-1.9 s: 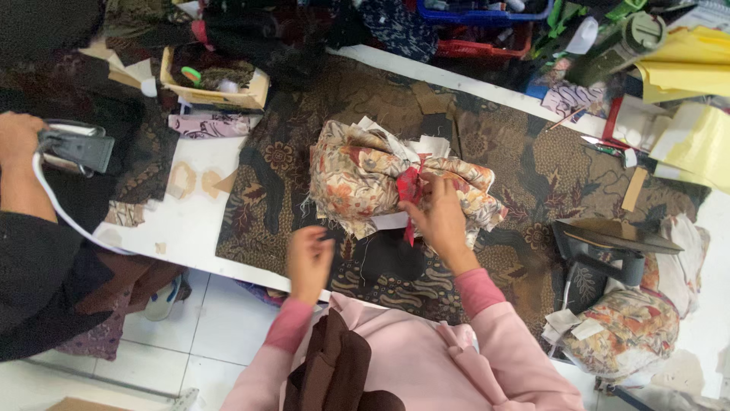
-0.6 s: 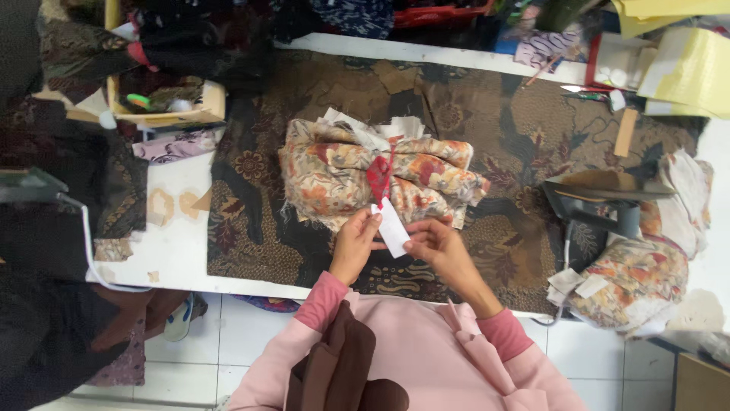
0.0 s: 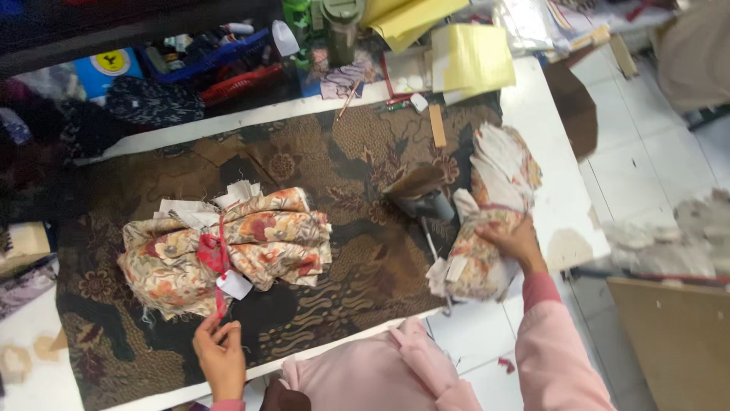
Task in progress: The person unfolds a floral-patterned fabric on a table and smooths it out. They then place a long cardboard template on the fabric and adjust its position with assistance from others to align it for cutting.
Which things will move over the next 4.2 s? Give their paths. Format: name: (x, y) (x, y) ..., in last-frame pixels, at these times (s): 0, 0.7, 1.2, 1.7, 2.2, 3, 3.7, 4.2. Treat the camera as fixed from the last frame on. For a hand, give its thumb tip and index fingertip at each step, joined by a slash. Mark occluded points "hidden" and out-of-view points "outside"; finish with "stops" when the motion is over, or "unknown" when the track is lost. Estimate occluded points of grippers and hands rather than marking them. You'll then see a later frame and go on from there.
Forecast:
stack of large floral fabric panels: (222, 251) (222, 251) (222, 251) (222, 251) (222, 251) (188, 248) (192, 263) (198, 261)
floral and white fabric bundle: (490, 217) (399, 203) outside outside hidden hidden hidden hidden
dark gray clothes iron: (420, 194) (420, 194) (420, 194) (420, 194) (420, 194) (392, 195) (521, 156) (496, 158)
red ribbon with white tag: (214, 256) (214, 256) (214, 256) (214, 256) (214, 256) (178, 247) (179, 253) (191, 255)
left hand: (237, 323)/(217, 315) (372, 328)/(337, 296) outside outside outside (203, 255)/(186, 256) (191, 268)/(177, 263) (199, 264)/(186, 263)
right hand: (481, 233)/(521, 215) (383, 219)/(383, 213) unknown

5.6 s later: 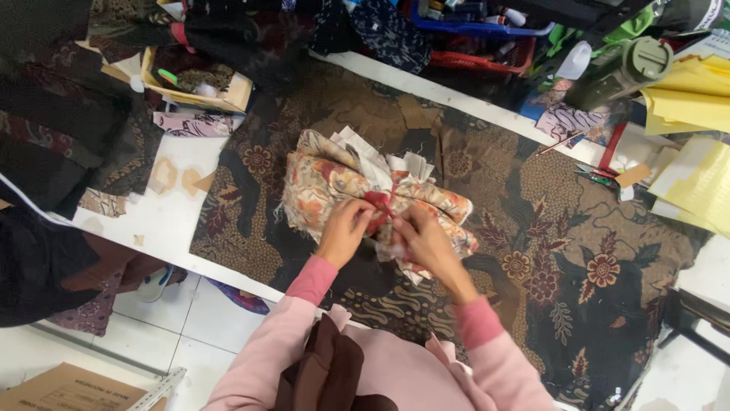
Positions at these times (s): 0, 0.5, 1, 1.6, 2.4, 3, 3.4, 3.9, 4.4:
stack of large floral fabric panels: (374, 203) (354, 205) (353, 202) (365, 204) (375, 204) (394, 220) (375, 260) (507, 269) (495, 267)
red ribbon with white tag: (380, 205) (377, 221) (385, 191) (399, 213) (453, 168) (462, 157) stops
left hand: (373, 216)/(369, 212) (374, 239)/(373, 230) (372, 237)/(376, 228) (373, 252)/(363, 251) (325, 294)/(336, 275) (357, 203)/(360, 199) (354, 247)/(353, 231) (424, 280)/(412, 258) (420, 237)/(434, 219)
right hand: (395, 222)/(400, 228) (379, 227)/(392, 217) (394, 180)/(394, 164) (407, 224)/(400, 176) (423, 221)/(442, 196) (413, 266)/(410, 240) (431, 344)/(430, 312) (517, 342)/(526, 323) (507, 285)/(508, 265)

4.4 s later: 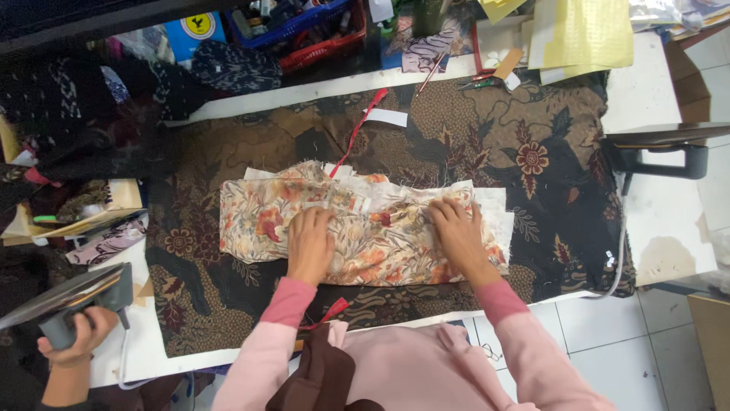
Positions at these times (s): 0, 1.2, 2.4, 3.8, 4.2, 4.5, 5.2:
stack of large floral fabric panels: (394, 232) (369, 248) (340, 253) (343, 250) (344, 264) (323, 285) (352, 288)
stack of small floral fabric pieces: (265, 215) (265, 215) (265, 215) (265, 215) (244, 210) (254, 196) (149, 156)
left hand: (330, 238)/(331, 215) (306, 274)/(294, 246) (305, 279)/(299, 261) (317, 267)/(309, 260) (284, 221)/(308, 217) (265, 190)/(278, 183) (321, 269)/(350, 286)
right hand: (440, 228)/(430, 210) (375, 304)/(368, 293) (342, 284)/(339, 283) (386, 303)/(372, 306) (427, 322)/(418, 311) (463, 330)/(451, 308) (464, 324)/(455, 302)

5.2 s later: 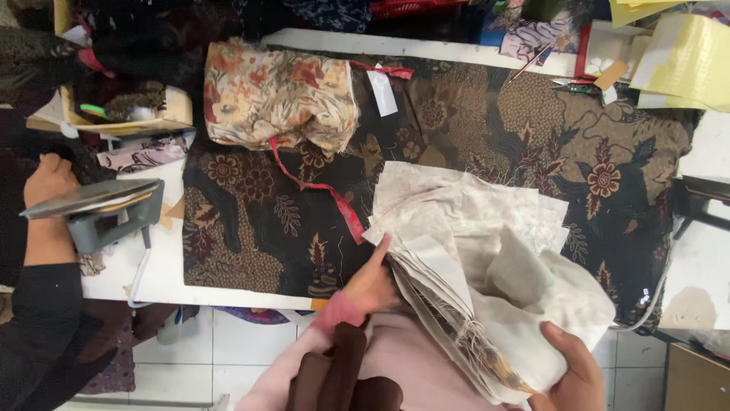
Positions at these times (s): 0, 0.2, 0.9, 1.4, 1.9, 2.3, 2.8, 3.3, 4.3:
stack of large floral fabric panels: (485, 274) (498, 278) (473, 91) (445, 111) (457, 92) stops
single floral panel with pale reverse: hidden hidden hidden (453, 114) (467, 104) (477, 95) (479, 86) (501, 117) (450, 188)
left hand: (381, 237)/(403, 260) (422, 221)/(434, 223) (333, 111)/(330, 94) (295, 185)/(275, 179) (380, 170)/(381, 165) (387, 143)/(386, 141) (371, 124)/(376, 122) (374, 165)/(388, 157) (343, 224)/(333, 210)
right hand: (551, 330)/(532, 304) (561, 332)/(554, 303) (660, 165)/(679, 133) (547, 192)/(587, 191) (520, 200)/(528, 176) (518, 190)/(530, 174) (559, 174)/(555, 164) (644, 202)/(635, 186) (551, 244)/(551, 239)

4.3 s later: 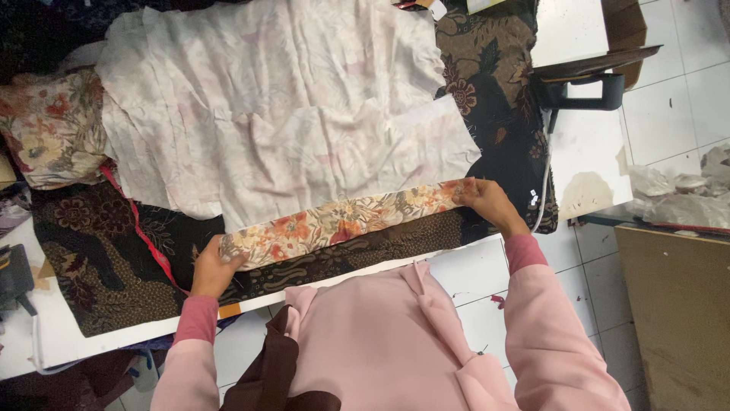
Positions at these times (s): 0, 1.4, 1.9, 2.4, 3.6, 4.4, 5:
single floral panel with pale reverse: (342, 177) (332, 167) (338, 168) (333, 174) (328, 169) (330, 171) (320, 160)
left hand: (246, 254)/(232, 242) (195, 197)/(178, 191) (245, 253)/(237, 240) (243, 285)/(240, 278) (217, 191)/(193, 158) (198, 163)/(189, 158) (266, 217)/(257, 203)
right hand: (455, 199)/(457, 192) (443, 140)/(446, 126) (431, 195)/(432, 180) (453, 218)/(448, 213) (419, 122)/(417, 101) (425, 123)/(430, 116) (434, 173)/(432, 161)

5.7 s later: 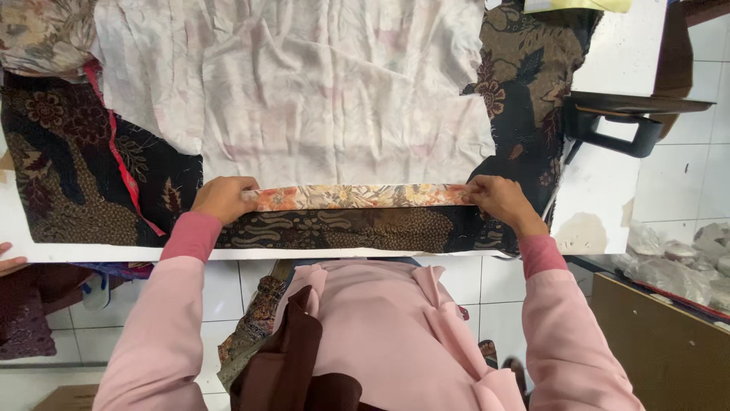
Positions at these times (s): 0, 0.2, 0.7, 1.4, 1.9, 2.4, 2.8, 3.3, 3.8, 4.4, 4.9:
single floral panel with pale reverse: (342, 128) (345, 126) (353, 130) (365, 142) (382, 137) (381, 145) (381, 140) (384, 134) (387, 136) (370, 138) (381, 130)
left hand: (258, 207)/(257, 189) (247, 203)/(241, 190) (249, 203)/(239, 191) (257, 204)/(250, 193) (256, 203)/(250, 193) (324, 226)/(326, 192) (356, 257)/(364, 202) (337, 249)/(322, 197) (311, 218)/(282, 182) (318, 216)/(291, 182) (279, 214)/(268, 191)
right hand: (468, 198)/(472, 191) (467, 198)/(472, 189) (470, 201)/(485, 186) (415, 219)/(445, 188) (421, 221)/(445, 186) (422, 225)/(444, 192) (421, 225)/(443, 191) (424, 225)/(445, 191) (425, 224)/(449, 190) (416, 224)/(441, 190) (426, 223)/(448, 188)

